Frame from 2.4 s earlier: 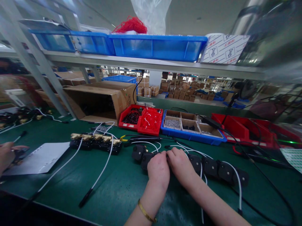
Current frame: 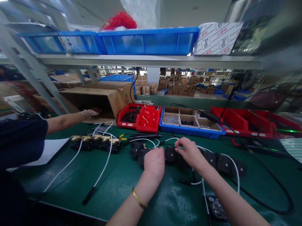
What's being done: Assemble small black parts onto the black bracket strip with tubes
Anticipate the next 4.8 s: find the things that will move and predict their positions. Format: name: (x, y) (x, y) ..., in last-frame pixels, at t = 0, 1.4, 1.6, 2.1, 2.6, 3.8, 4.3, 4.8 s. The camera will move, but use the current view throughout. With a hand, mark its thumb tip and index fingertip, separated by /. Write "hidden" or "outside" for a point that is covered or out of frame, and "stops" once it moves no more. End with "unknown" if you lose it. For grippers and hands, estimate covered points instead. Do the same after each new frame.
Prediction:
left hand: (161, 155)/(162, 155) (174, 164)/(170, 148) (173, 164)/(170, 147) (171, 162)/(169, 147) (173, 164)/(170, 147) (171, 161)/(170, 147) (172, 162)/(170, 147) (168, 156)/(169, 147)
right hand: (178, 149)/(176, 148) (169, 152)/(168, 154) (170, 152)/(169, 156) (171, 152)/(170, 155) (170, 152)/(167, 152) (169, 155)/(170, 157) (169, 153)/(171, 155) (168, 153)/(168, 156)

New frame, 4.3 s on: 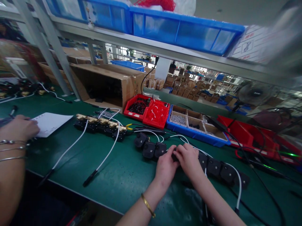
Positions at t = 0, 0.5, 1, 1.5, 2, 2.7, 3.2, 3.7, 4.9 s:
left hand: (176, 161)/(176, 146) (174, 155)/(176, 146) (175, 161)/(176, 146) (173, 163)/(175, 146) (175, 162)/(176, 146) (179, 163)/(178, 148) (179, 164)/(177, 147) (176, 162)/(176, 146) (176, 165)/(185, 164)
right hand: (175, 151)/(177, 154) (175, 152)/(174, 154) (176, 155)/(174, 153) (175, 158)/(175, 160) (177, 157)/(175, 158) (176, 150)/(174, 151) (174, 152)/(176, 154) (177, 152)/(177, 156) (184, 183)/(180, 175)

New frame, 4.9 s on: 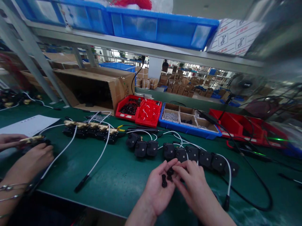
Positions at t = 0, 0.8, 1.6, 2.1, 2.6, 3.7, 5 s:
small black round cap: (170, 171) (185, 165) (187, 165) hidden hidden hidden hidden
left hand: (167, 161)/(176, 160) (185, 165)/(183, 166) (186, 166)/(185, 162) (184, 166)/(184, 159) (177, 165)/(179, 147) stops
right hand: (176, 178)/(171, 171) (186, 163)/(184, 163) (193, 168)/(190, 161) (189, 168)/(185, 163) (180, 155)/(178, 155) (179, 157)/(179, 158) (180, 154)/(180, 156)

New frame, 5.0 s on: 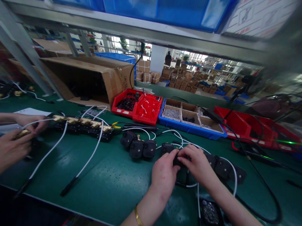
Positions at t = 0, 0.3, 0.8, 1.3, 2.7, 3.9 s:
handful of small black round caps: hidden hidden (170, 184) (190, 196) hidden hidden
small black round cap: hidden hidden (176, 169) (199, 181) hidden hidden
left hand: (176, 167)/(180, 150) (176, 168)/(179, 150) (168, 159)/(179, 158) (186, 165)/(202, 169) (189, 162)/(190, 149) (188, 154)/(190, 151)
right hand: (180, 156)/(179, 158) (180, 156)/(181, 160) (199, 181)/(194, 176) (204, 184)/(200, 182) (196, 155)/(194, 156) (194, 151)/(193, 155)

